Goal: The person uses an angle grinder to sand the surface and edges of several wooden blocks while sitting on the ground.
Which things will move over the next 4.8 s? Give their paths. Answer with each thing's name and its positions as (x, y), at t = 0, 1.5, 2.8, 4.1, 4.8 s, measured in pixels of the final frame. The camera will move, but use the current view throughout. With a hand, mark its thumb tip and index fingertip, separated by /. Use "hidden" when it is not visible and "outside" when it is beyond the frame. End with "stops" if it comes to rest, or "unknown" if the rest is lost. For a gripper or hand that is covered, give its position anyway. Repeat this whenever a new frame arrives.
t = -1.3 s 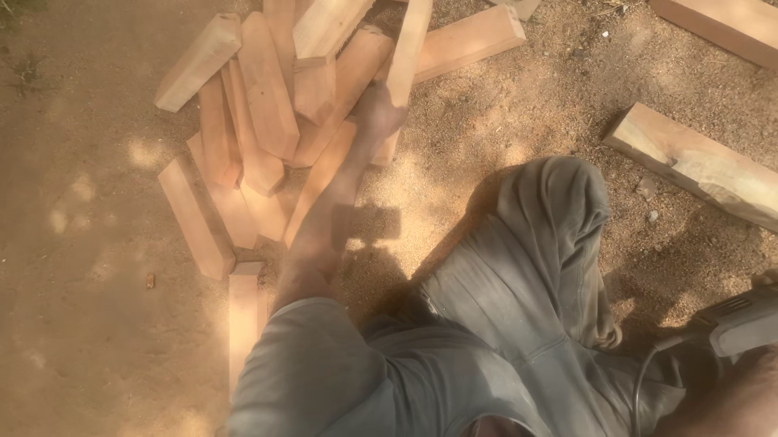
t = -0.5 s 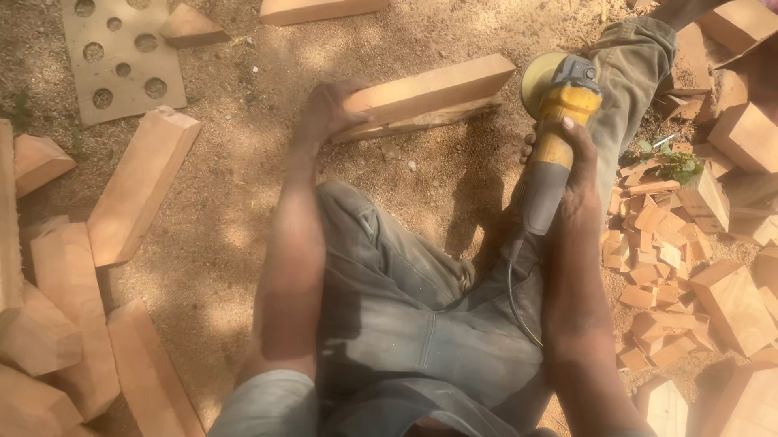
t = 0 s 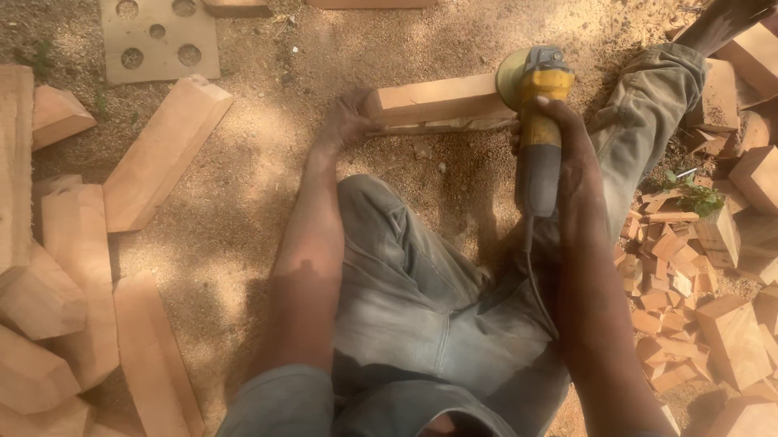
yellow and grey angle grinder: (540, 125) (461, 146) (444, 147) (463, 159) (438, 153)
wooden block with pointed end: (445, 101) (458, 100) (474, 107) (461, 112) (459, 111)
left hand: (391, 129)/(387, 99) (392, 128)/(390, 103) (397, 132)/(393, 109) (390, 142)/(384, 116) (388, 136)/(382, 114)
right hand: (542, 104)/(530, 102) (450, 129)/(450, 127) (435, 127)/(432, 127) (457, 136)/(450, 138) (431, 138)/(427, 137)

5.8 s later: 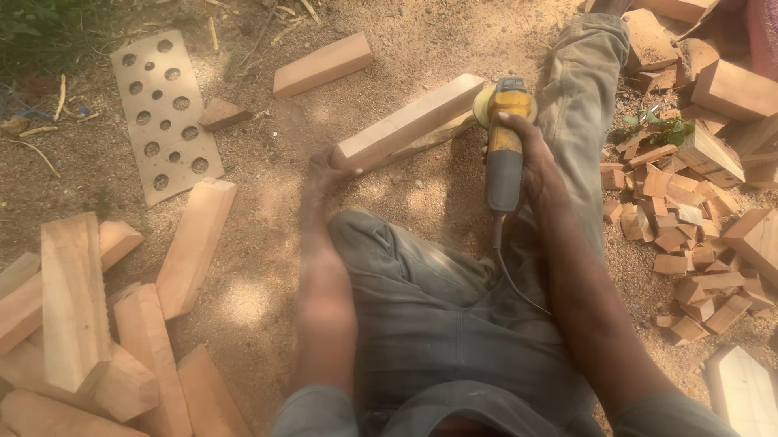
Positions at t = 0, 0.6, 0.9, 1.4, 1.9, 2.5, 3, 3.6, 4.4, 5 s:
yellow and grey angle grinder: (506, 140) (454, 133) (397, 138) (447, 107) (414, 134) (404, 151) (435, 131) (445, 113) (498, 116) (506, 118)
wooden block with pointed end: (410, 121) (386, 138) (392, 129) (393, 128) (385, 136) (384, 133) (386, 133) (383, 140) (386, 131) (382, 124)
left hand: (361, 175)/(349, 151) (312, 144)/(327, 168) (315, 138)/(327, 162) (318, 147)/(325, 164) (313, 147)/(320, 162) (312, 145)/(318, 160) (317, 153)/(315, 158) (312, 156)/(315, 167) (348, 161)/(369, 137) (392, 118)/(379, 95)
right hand: (501, 117)/(498, 117) (436, 116)/(442, 115) (380, 130)/(391, 133) (429, 93)/(437, 99) (398, 122)/(406, 124) (389, 141)/(396, 142) (419, 121)/(427, 121) (429, 98)/(434, 105) (493, 100)/(488, 104) (501, 97)/(493, 107)

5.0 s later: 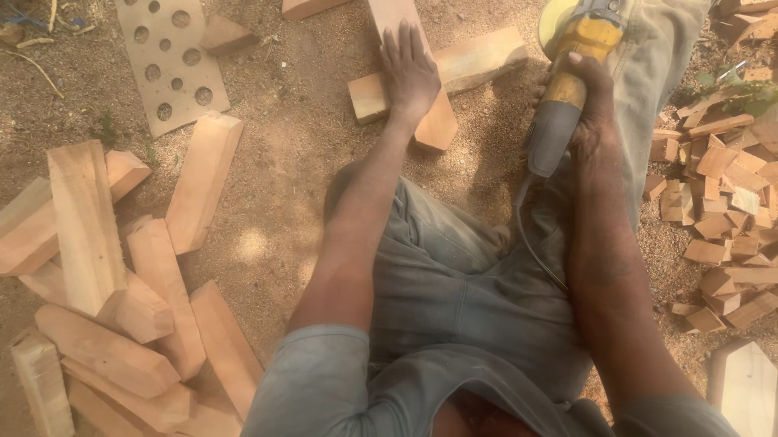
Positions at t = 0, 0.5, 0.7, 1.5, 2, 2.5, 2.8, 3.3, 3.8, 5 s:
yellow and grey angle grinder: (569, 83) (563, 88) (554, 82) (456, 97) (501, 86) (516, 94) (477, 112) (505, 98) (484, 87) (554, 84)
wooden block with pointed end: (413, 63) (416, 78) (423, 76) (416, 78) (423, 73) (423, 75) (425, 74) (421, 80) (414, 83) (406, 67)
left hand: (426, 56)/(413, 24) (402, 107)/(411, 36) (425, 111)/(403, 50) (372, 125)/(370, 70) (366, 116)/(370, 68) (365, 118)/(369, 71) (364, 114)/(369, 70) (367, 118)/(370, 72) (367, 120)/(365, 76) (359, 107)/(340, 94)
right hand: (571, 58)/(555, 62) (561, 63)/(550, 63) (549, 61)/(542, 61) (442, 82)/(450, 79) (486, 74)/(496, 64) (498, 82)/(506, 80) (462, 103)/(470, 98) (485, 82)/(496, 75) (471, 68)/(479, 67) (558, 56)/(543, 50)

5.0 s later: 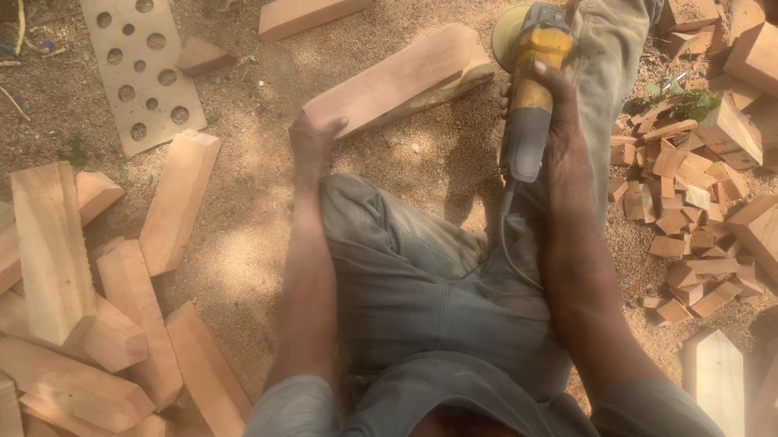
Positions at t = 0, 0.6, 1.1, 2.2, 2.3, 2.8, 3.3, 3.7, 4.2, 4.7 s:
yellow and grey angle grinder: (532, 89) (492, 92) (390, 115) (488, 87) (462, 98) (453, 109) (520, 107) (508, 123) (518, 110) (464, 104)
wooden block with pointed end: (391, 80) (405, 87) (409, 69) (416, 77) (407, 81) (405, 93) (398, 86) (398, 92) stops
left hand: (348, 118)/(328, 106) (359, 124)/(344, 96) (363, 116)/(344, 86) (367, 120)/(346, 89) (362, 122)/(345, 91) (355, 130)/(343, 102) (344, 127)/(323, 93) (376, 125)/(363, 102) (385, 129)/(363, 73) (376, 140)/(353, 93)
right hand: (536, 61)/(519, 60) (478, 72)/(485, 73) (370, 101)/(377, 106) (472, 64)/(477, 67) (444, 78)/(450, 79) (439, 87)/(440, 93) (516, 91)/(515, 80) (506, 105)/(501, 94) (505, 97)/(509, 91) (450, 90)/(455, 90)

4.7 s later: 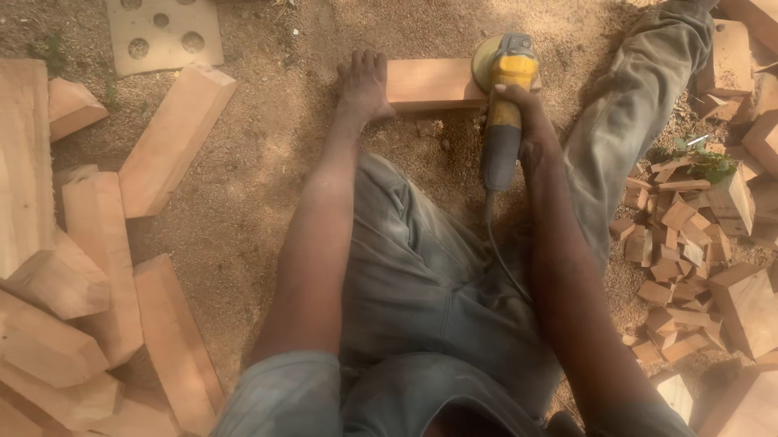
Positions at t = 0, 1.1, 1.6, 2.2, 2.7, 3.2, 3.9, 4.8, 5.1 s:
yellow and grey angle grinder: (506, 109) (509, 117) (492, 124) (466, 108) (536, 111) (583, 121) (581, 114) (545, 90) (488, 112)
wooden block with pointed end: (432, 83) (440, 80) (437, 81) (441, 78) (447, 73) (462, 75) (461, 82) (462, 69) (454, 68)
left hand: (392, 121)/(382, 63) (391, 114)/(382, 61) (391, 115)/(381, 58) (392, 115)/(382, 59) (394, 113)/(380, 59) (457, 133)/(398, 103) (424, 118)/(417, 42) (404, 106)/(400, 48) (404, 103)/(401, 45)
right hand: (500, 91)/(496, 92) (499, 96)/(498, 99) (490, 105)/(489, 105) (460, 92)/(461, 95) (532, 88)/(527, 86) (589, 104)/(574, 98) (587, 95)/(575, 96) (534, 67)/(532, 68) (484, 93)/(483, 95)

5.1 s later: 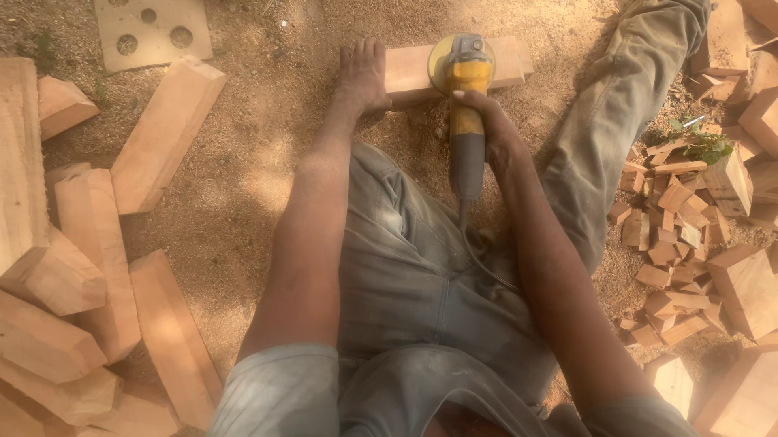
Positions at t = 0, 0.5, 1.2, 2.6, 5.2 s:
yellow and grey angle grinder: (467, 113) (480, 115) (463, 113) (535, 113) (533, 96)
wooden block with pointed end: (434, 68) (436, 66) (432, 72) (414, 41) hidden
wooden block with pointed end: (174, 340) (174, 340) (174, 340) hidden (144, 249)
left hand: (385, 103)/(380, 46) (382, 99)/(379, 45) (380, 103)/(378, 52) (401, 77)/(386, 79) (147, 254)/(212, 227)
right hand: (462, 95)/(462, 96) (471, 100)/(473, 98) (455, 96)/(458, 98) (544, 101)/(533, 88) (592, 55)/(556, 37)

